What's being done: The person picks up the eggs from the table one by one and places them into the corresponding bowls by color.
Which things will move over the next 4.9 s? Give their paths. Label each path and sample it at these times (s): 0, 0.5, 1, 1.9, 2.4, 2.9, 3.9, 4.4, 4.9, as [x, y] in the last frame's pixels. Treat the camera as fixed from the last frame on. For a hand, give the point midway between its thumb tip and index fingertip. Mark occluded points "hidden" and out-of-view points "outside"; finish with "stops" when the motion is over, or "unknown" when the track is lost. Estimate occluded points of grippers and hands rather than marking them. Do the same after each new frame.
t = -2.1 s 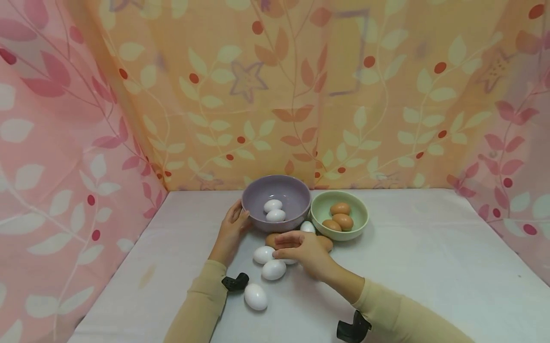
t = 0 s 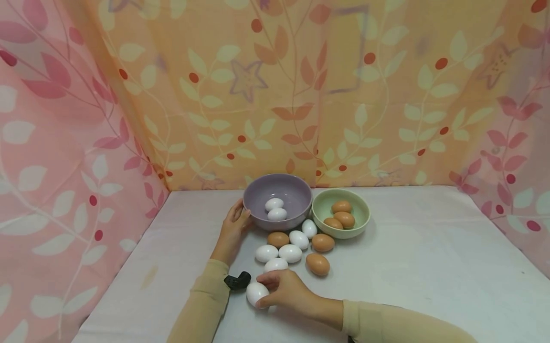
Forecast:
white egg: [257, 294] [256, 297] [264, 272] [271, 219] [268, 208] [265, 203] [263, 207] [264, 211] [264, 213]
right hand: [255, 295] [255, 298] [262, 272] [268, 217] [264, 208] [262, 203] [261, 209] [262, 213] [263, 214]

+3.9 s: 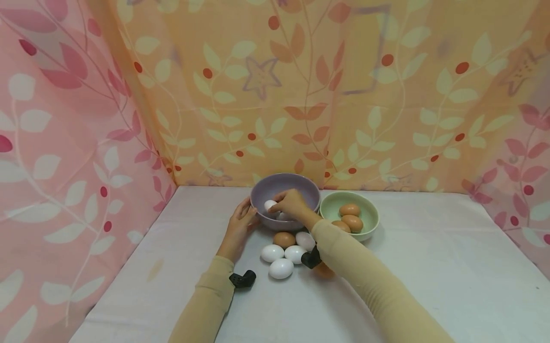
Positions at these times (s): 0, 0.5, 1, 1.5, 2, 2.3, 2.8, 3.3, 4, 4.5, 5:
right hand: [269, 209] [269, 212] [271, 213] [272, 205] [280, 215] [285, 232] [287, 250] [282, 260] [279, 265] [280, 268] [280, 275]

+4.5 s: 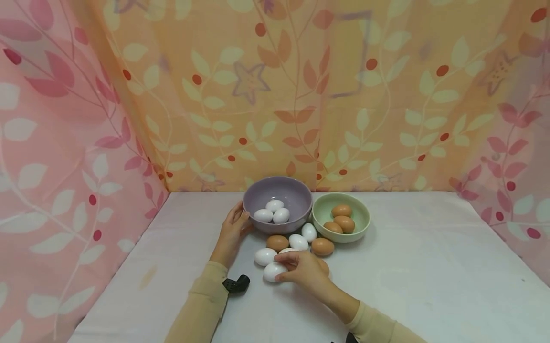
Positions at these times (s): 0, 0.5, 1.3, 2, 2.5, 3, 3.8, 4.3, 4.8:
white egg: [275, 272] [275, 276] [276, 277] [278, 240] [276, 211] [270, 199] [264, 199] [263, 205] [263, 210]
right hand: [273, 271] [273, 278] [273, 277] [277, 240] [275, 209] [269, 196] [262, 197] [260, 204] [260, 210]

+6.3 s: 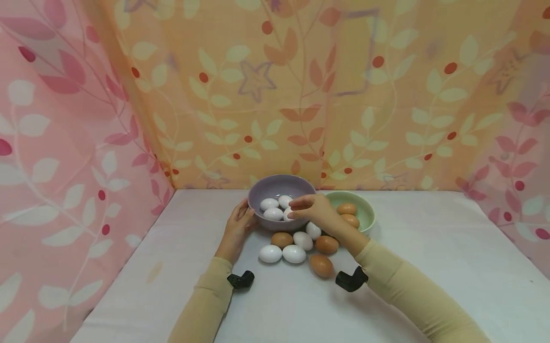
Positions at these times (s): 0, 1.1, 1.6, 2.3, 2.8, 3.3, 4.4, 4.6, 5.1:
brown egg: [321, 266] [321, 266] [322, 265] [317, 272] [322, 256] [331, 223] [335, 209] stops
right hand: [287, 211] [323, 251] [323, 260] [317, 269] [322, 254] [331, 219] [335, 205] [334, 206] [331, 209]

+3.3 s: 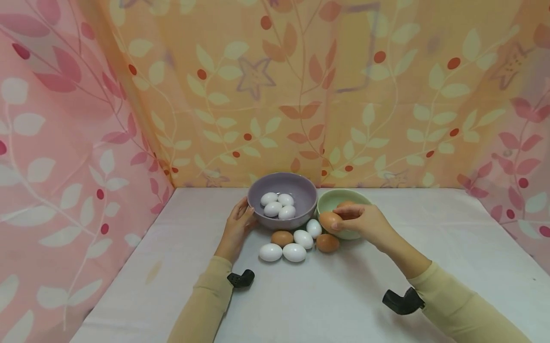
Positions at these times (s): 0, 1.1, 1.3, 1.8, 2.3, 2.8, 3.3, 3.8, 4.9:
brown egg: [331, 222] [335, 208] [335, 208] [333, 209] stops
right hand: [332, 218] [335, 203] [334, 204] [331, 207] [329, 209] [331, 207] [322, 212] [312, 236] [297, 247]

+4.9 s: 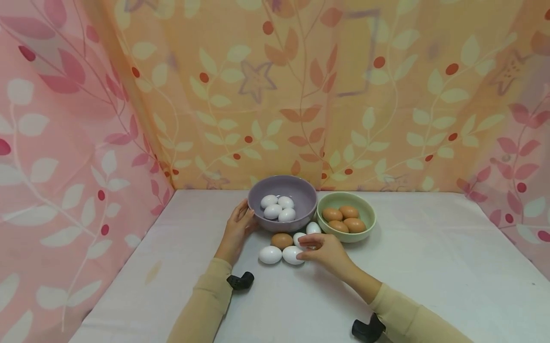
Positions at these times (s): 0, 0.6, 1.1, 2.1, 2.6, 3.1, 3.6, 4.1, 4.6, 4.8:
white egg: [294, 255] [293, 259] [293, 261] [282, 222] [278, 208] [268, 200] [264, 199] [264, 204] [265, 210] [264, 211]
right hand: [297, 249] [293, 257] [291, 262] [280, 221] [275, 205] [265, 198] [262, 198] [260, 202] [262, 210] [262, 211]

